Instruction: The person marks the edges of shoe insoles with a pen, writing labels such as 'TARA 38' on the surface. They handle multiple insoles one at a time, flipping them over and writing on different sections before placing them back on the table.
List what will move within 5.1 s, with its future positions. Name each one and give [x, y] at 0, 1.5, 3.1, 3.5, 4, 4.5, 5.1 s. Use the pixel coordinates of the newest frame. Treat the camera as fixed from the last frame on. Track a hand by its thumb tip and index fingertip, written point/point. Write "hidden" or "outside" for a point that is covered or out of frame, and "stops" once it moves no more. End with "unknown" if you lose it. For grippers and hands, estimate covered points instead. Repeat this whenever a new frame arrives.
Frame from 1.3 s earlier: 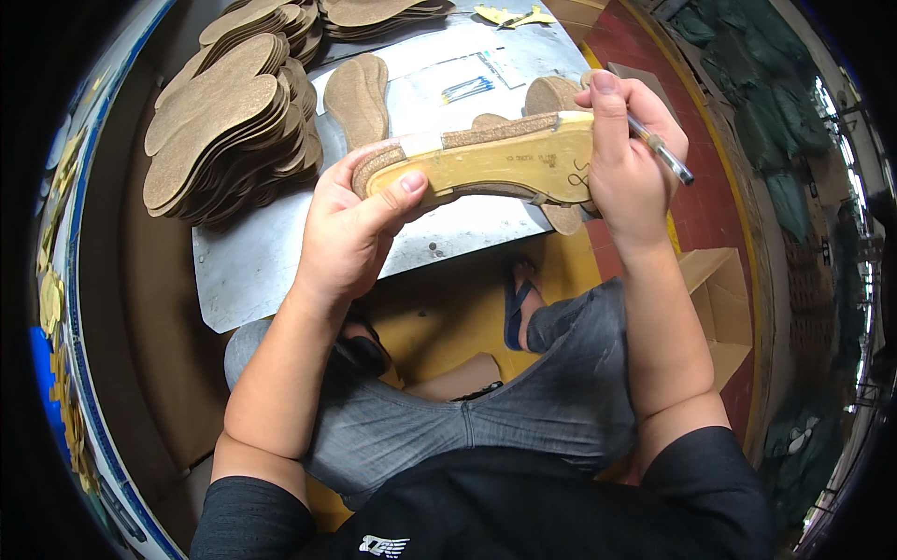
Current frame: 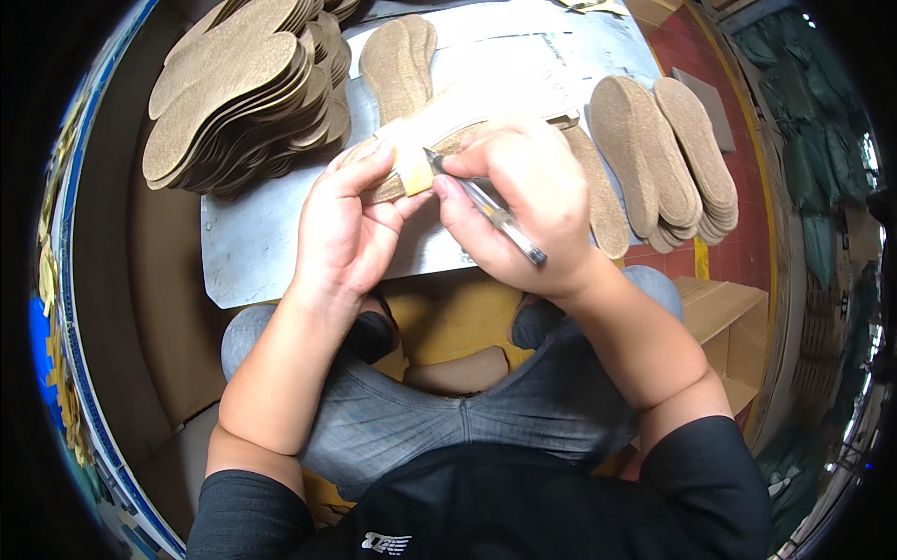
clear pen with black cap: [488, 207] [497, 228] [467, 233] [461, 239] [455, 234] [455, 240] [454, 242]
pale yellow insole template with tabs: [469, 112] [470, 94] [449, 118] [442, 116] stops
small stack of cork insoles: [462, 137] [462, 130] [453, 146] [449, 145] stops
right hand: [454, 185]/[462, 174] [462, 200]/[471, 199] [431, 211]/[437, 204] [428, 214]/[435, 206] [420, 208]/[428, 203] [420, 212]/[427, 207] [421, 218]/[426, 210]

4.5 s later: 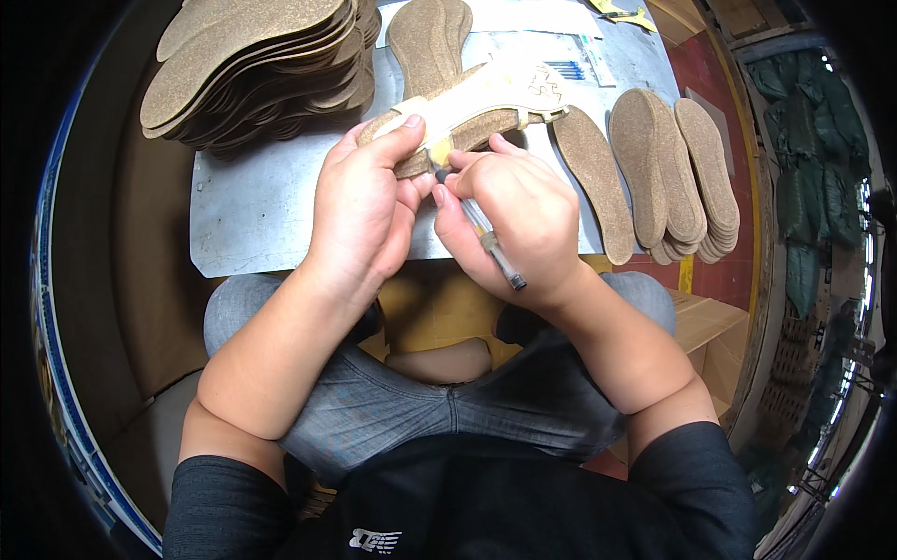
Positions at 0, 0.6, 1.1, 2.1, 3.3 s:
clear pen with black cap: [479, 228] [477, 229] [473, 233] [493, 218] [625, 105]
pale yellow insole template with tabs: [471, 97] [471, 97] [469, 95] [477, 86] [563, 114]
left hand: [410, 115]/[420, 107] [411, 118]/[421, 111] [405, 116]/[422, 109] [405, 111]/[422, 107] [384, 72]/[404, 86]
right hand: [445, 194]/[454, 190] [444, 200]/[452, 193] [441, 205]/[451, 197] [449, 189]/[463, 173] [591, 82]/[617, 83]

